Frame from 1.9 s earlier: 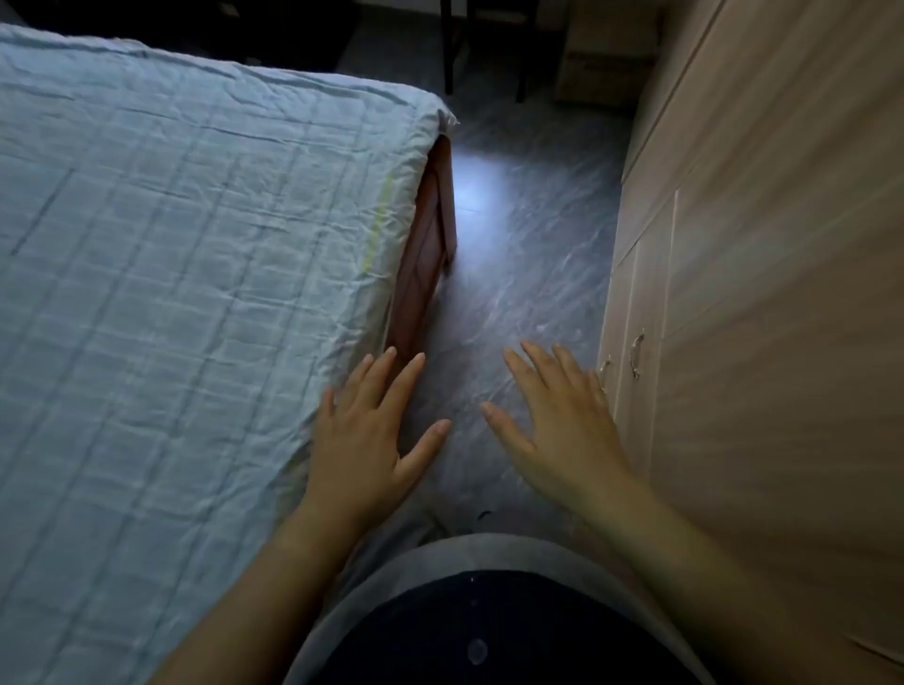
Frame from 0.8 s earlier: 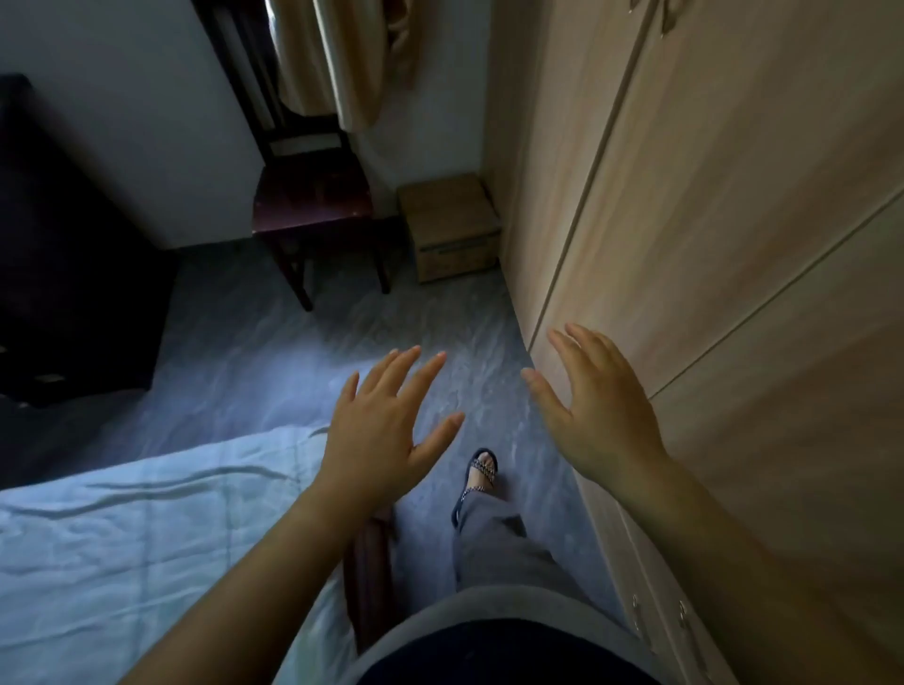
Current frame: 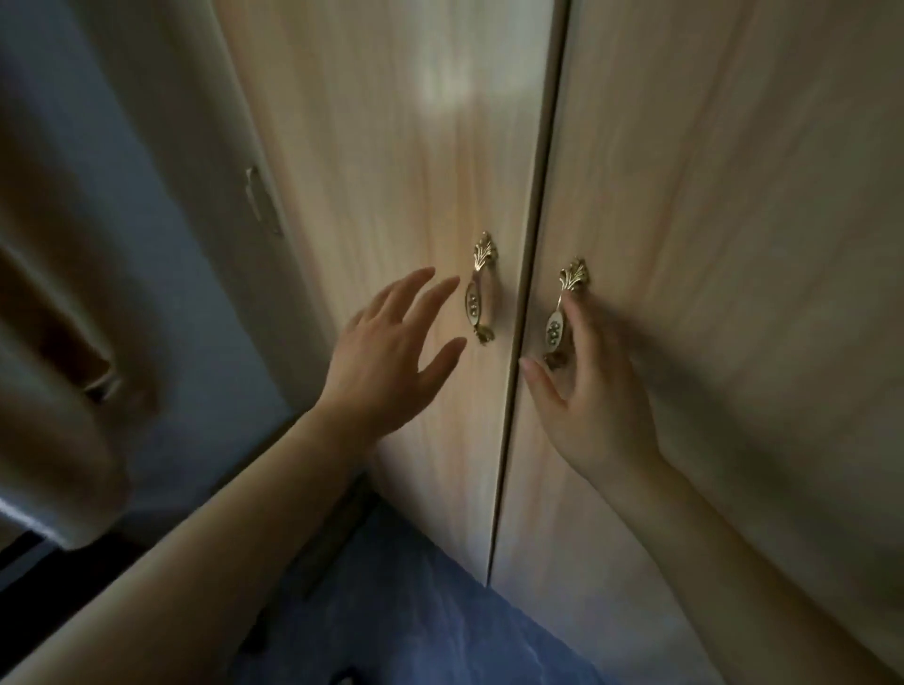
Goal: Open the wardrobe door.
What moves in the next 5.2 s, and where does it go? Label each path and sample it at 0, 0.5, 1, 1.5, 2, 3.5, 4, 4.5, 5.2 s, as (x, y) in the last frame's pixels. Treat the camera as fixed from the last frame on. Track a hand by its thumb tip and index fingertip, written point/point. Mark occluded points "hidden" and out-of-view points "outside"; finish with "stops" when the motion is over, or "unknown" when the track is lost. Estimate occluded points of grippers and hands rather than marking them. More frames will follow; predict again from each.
light wood wardrobe door with brass handle: (720, 311) (770, 372) (754, 483) outside hidden hidden hidden hidden hidden
light wood wardrobe door with brass handle: (403, 226) (403, 226) (403, 226) (403, 226) (403, 226) (403, 226) (405, 171) (350, 200) (99, 236)
left hand: (468, 333)/(453, 272) (473, 298)/(492, 241) (446, 379)/(484, 305) outside unknown
right hand: (524, 356)/(565, 289) (535, 332)/(573, 282) (487, 485)/(540, 437) unknown

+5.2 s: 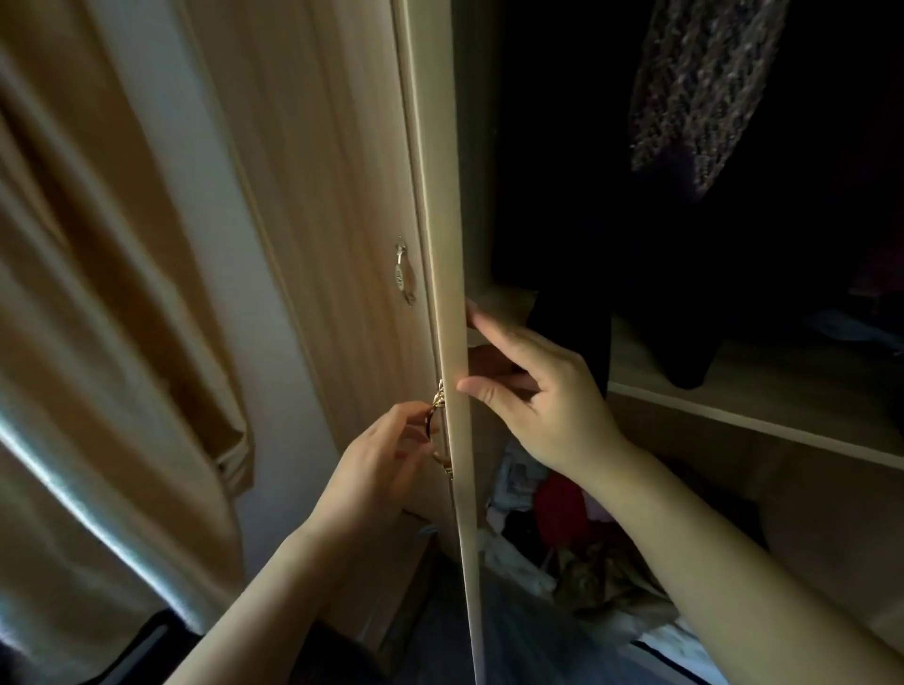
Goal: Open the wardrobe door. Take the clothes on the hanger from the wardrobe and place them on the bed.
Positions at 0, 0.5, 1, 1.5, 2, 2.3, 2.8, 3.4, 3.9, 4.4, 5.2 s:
light wood wardrobe door with brass handle: (445, 297) (261, 291) (260, 254) (284, 310) stops
dark trousers on a teal hanger: (565, 198) (565, 198) (565, 198) (565, 198) (565, 198) (565, 198) (565, 198) outside outside outside (673, 102)
left hand: (430, 449)/(442, 415) (245, 444)/(246, 394) (221, 410)/(195, 364) (247, 473)/(213, 418) (537, 312)/(507, 275) (571, 64)/(541, 26) outside outside outside outside outside
right hand: (465, 373)/(484, 292) (273, 375)/(259, 287) (224, 347)/(209, 277) (315, 424)/(329, 368) (567, 274)/(578, 222) outside outside outside outside outside outside

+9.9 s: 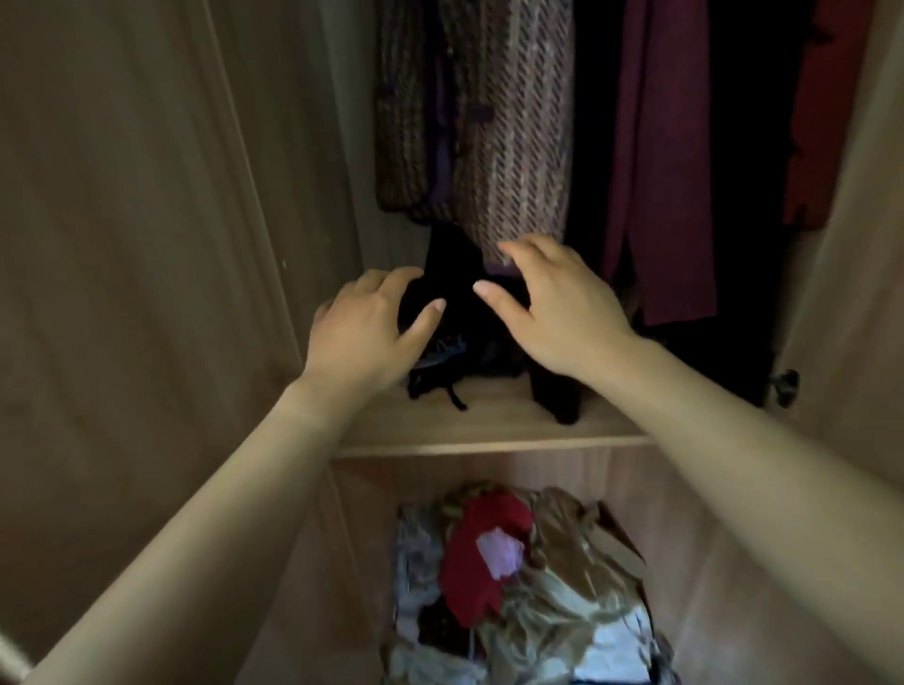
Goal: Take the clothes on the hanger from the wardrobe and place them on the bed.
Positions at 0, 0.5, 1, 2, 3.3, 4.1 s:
purple-trimmed tweed jacket on a pink hanger: (480, 120) (480, 120) (494, 49) outside (496, 285) outside
left hand: (442, 301)/(419, 267) (458, 57)/(438, 42) outside outside (448, 179)/(445, 181) outside
right hand: (480, 279)/(502, 230) (464, 13)/outside outside outside (547, 178)/(551, 153) unknown

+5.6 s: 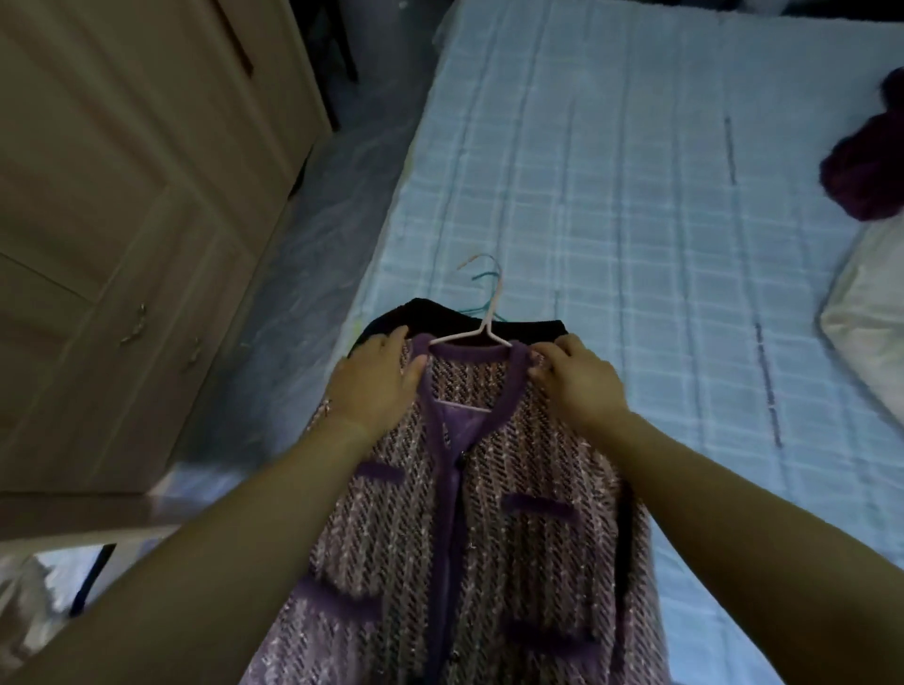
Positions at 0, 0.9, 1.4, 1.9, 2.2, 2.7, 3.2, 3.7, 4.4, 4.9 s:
purple-trimmed tweed jacket on a pink hanger: (466, 530) outside stops
left hand: (420, 354)/(401, 328) outside unknown
right hand: (534, 366)/(536, 343) outside/(243, 670) unknown

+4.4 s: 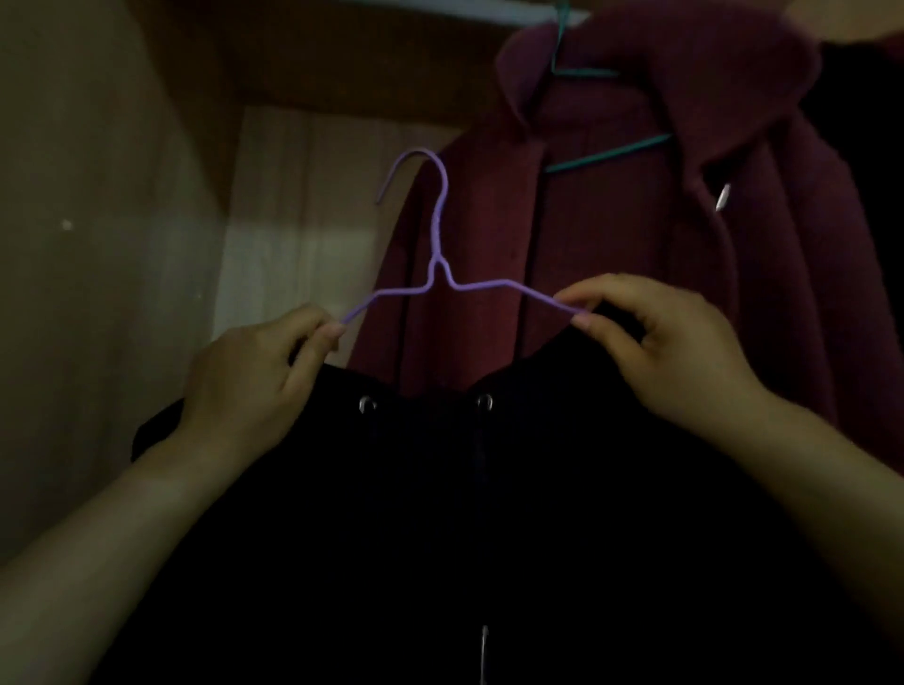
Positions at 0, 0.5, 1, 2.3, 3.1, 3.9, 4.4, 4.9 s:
black hoodie on a purple hanger: (473, 544) outside hidden hidden hidden hidden hidden hidden
left hand: (340, 320)/(333, 344) outside unknown
right hand: (577, 314)/(559, 294) outside unknown

